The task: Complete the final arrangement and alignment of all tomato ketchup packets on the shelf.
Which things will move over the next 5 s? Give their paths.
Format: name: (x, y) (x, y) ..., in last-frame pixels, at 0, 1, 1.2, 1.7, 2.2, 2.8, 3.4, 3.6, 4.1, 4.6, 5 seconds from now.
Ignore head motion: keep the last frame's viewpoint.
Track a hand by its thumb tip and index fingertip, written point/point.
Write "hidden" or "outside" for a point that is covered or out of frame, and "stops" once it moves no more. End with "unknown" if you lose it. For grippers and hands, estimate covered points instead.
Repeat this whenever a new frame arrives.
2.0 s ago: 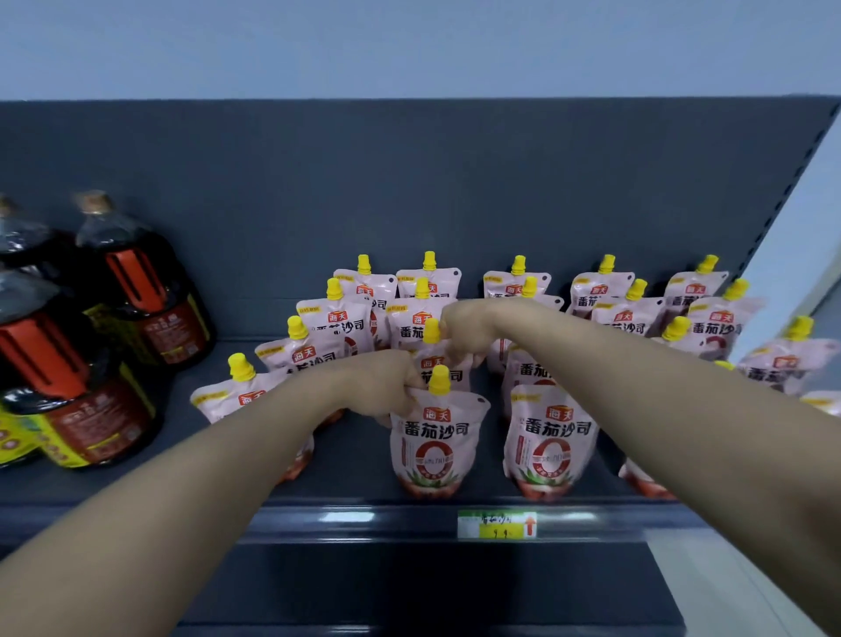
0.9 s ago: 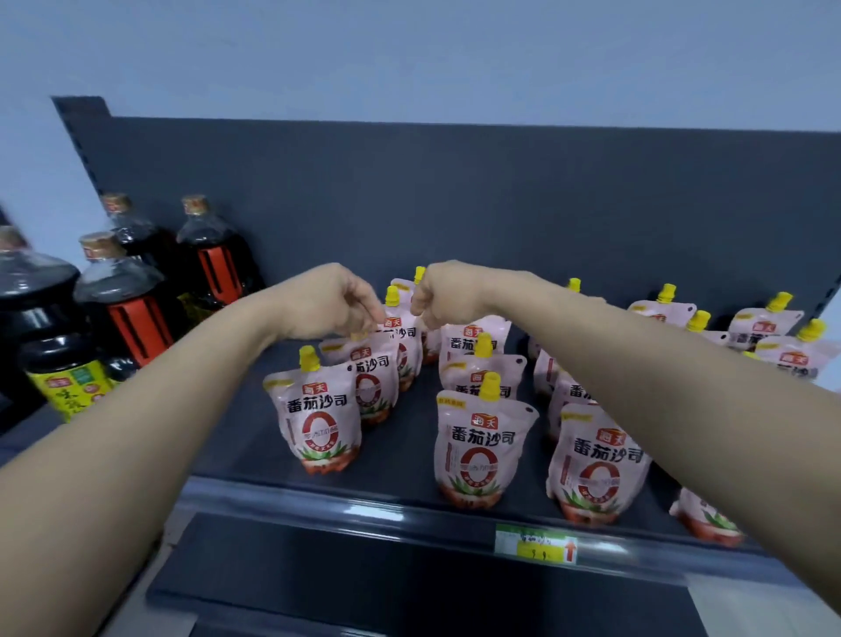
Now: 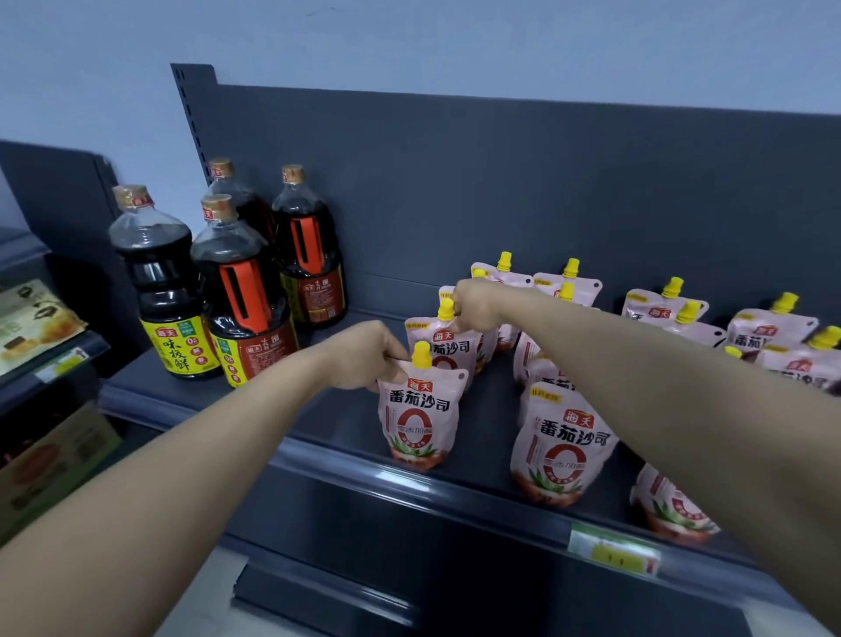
pink ketchup pouch with yellow cap: (484, 341) (484, 341) (484, 341) (473, 315) (455, 311) (454, 315) (462, 319) (462, 319) (460, 321) (460, 320) (453, 308)
pink ketchup pouch with yellow cap: (503, 281) (503, 281) (503, 281) (501, 290) (480, 287) (474, 286) (472, 283) (471, 282) (466, 282) stops
left hand: (398, 378)/(410, 379) (382, 297)/(395, 303) (415, 287)/(426, 291) (454, 298)/(460, 292) (441, 300)/(439, 303) (439, 303)/(439, 306) (446, 305)/(445, 309) (447, 306)/(448, 307) (445, 305)/(444, 308) (440, 300)/(447, 296) (423, 281)/(414, 285)
right hand: (455, 320)/(475, 323) (483, 267)/(468, 281) (515, 251)/(507, 254) (514, 270)/(514, 265) (485, 267)/(481, 263) (476, 269)/(472, 258) (491, 267)/(496, 269) (485, 274)/(497, 271) (479, 267)/(487, 272) (497, 260)/(498, 261) (464, 311)/(462, 309)

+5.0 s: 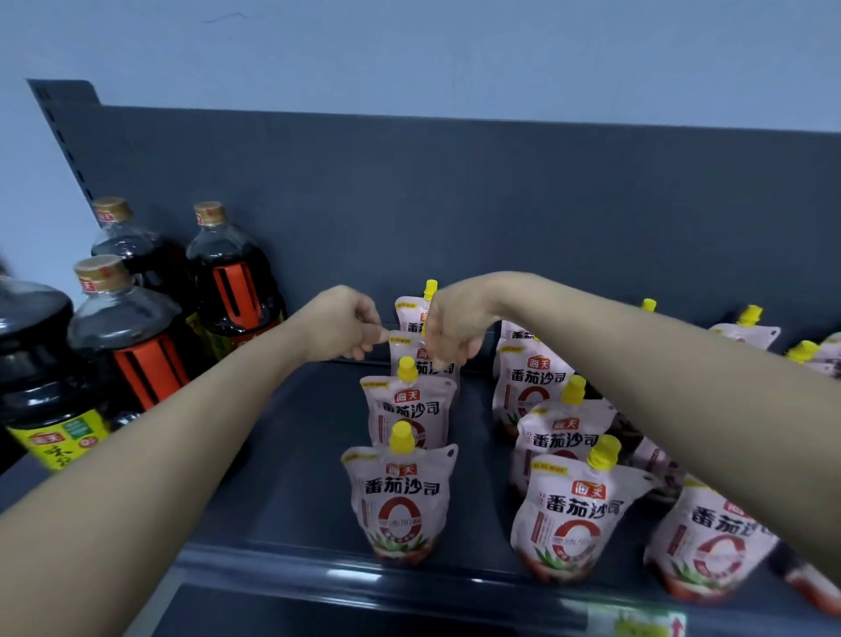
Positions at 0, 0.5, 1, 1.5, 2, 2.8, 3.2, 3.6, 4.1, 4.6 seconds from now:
pink ketchup pouch with yellow cap: (399, 499) (401, 501) (410, 505) (422, 503) stops
pink ketchup pouch with yellow cap: (409, 408) (416, 409) (428, 412) (419, 407) stops
pink ketchup pouch with yellow cap: (660, 466) (660, 466) (660, 466) (660, 466) (660, 466) (660, 466) (660, 466) (660, 466) (699, 426) (695, 422)
left hand: (386, 334)/(376, 340) (390, 476)/(392, 470) (396, 474)/(402, 471) (418, 447)/(428, 439) (565, 470)/(574, 428) (556, 476)/(543, 474) (559, 477)/(553, 475) (706, 452)/(708, 428) (716, 487)/(709, 495) (724, 493)/(717, 494)
right hand: (438, 364)/(433, 358) (424, 387)/(446, 384) (434, 392)/(455, 394) (486, 375)/(461, 378) (568, 412)/(564, 395) (569, 413)/(592, 405) (576, 421)/(586, 417) (718, 379)/(702, 375) (715, 413)/(720, 408) (712, 415)/(715, 402)

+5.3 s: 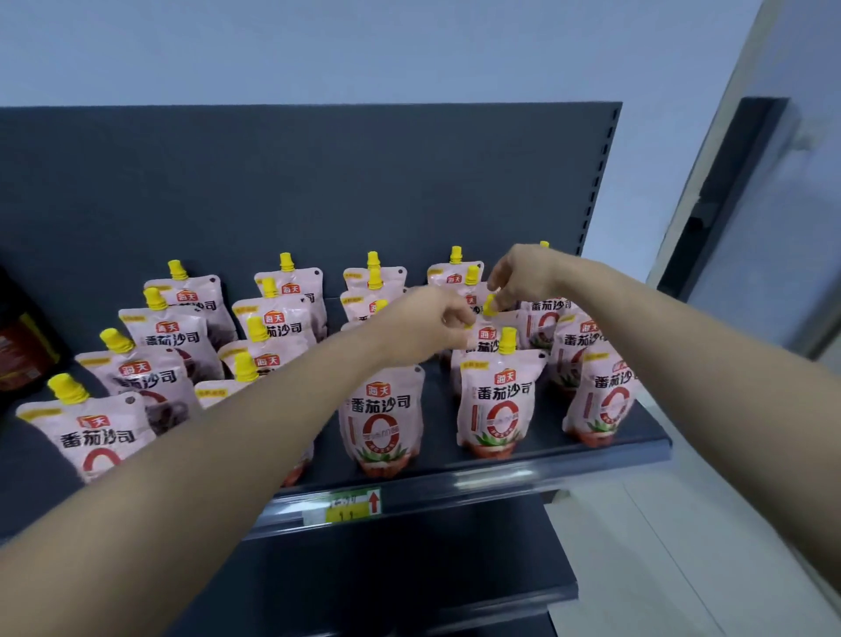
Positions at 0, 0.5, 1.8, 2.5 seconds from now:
pink ketchup pouch with yellow cap: (498, 401) (499, 401) (517, 401) (517, 401)
pink ketchup pouch with yellow cap: (605, 391) (605, 391) (643, 383) (664, 385)
pink ketchup pouch with yellow cap: (580, 341) (580, 341) (580, 341) (592, 328)
left hand: (474, 336)/(476, 321) (479, 368)/(480, 365) (611, 360)/(607, 329) (589, 362)/(588, 368)
right hand: (490, 306)/(489, 293) (479, 311)/(491, 310) (613, 300)/(609, 282) (595, 324)/(596, 326)

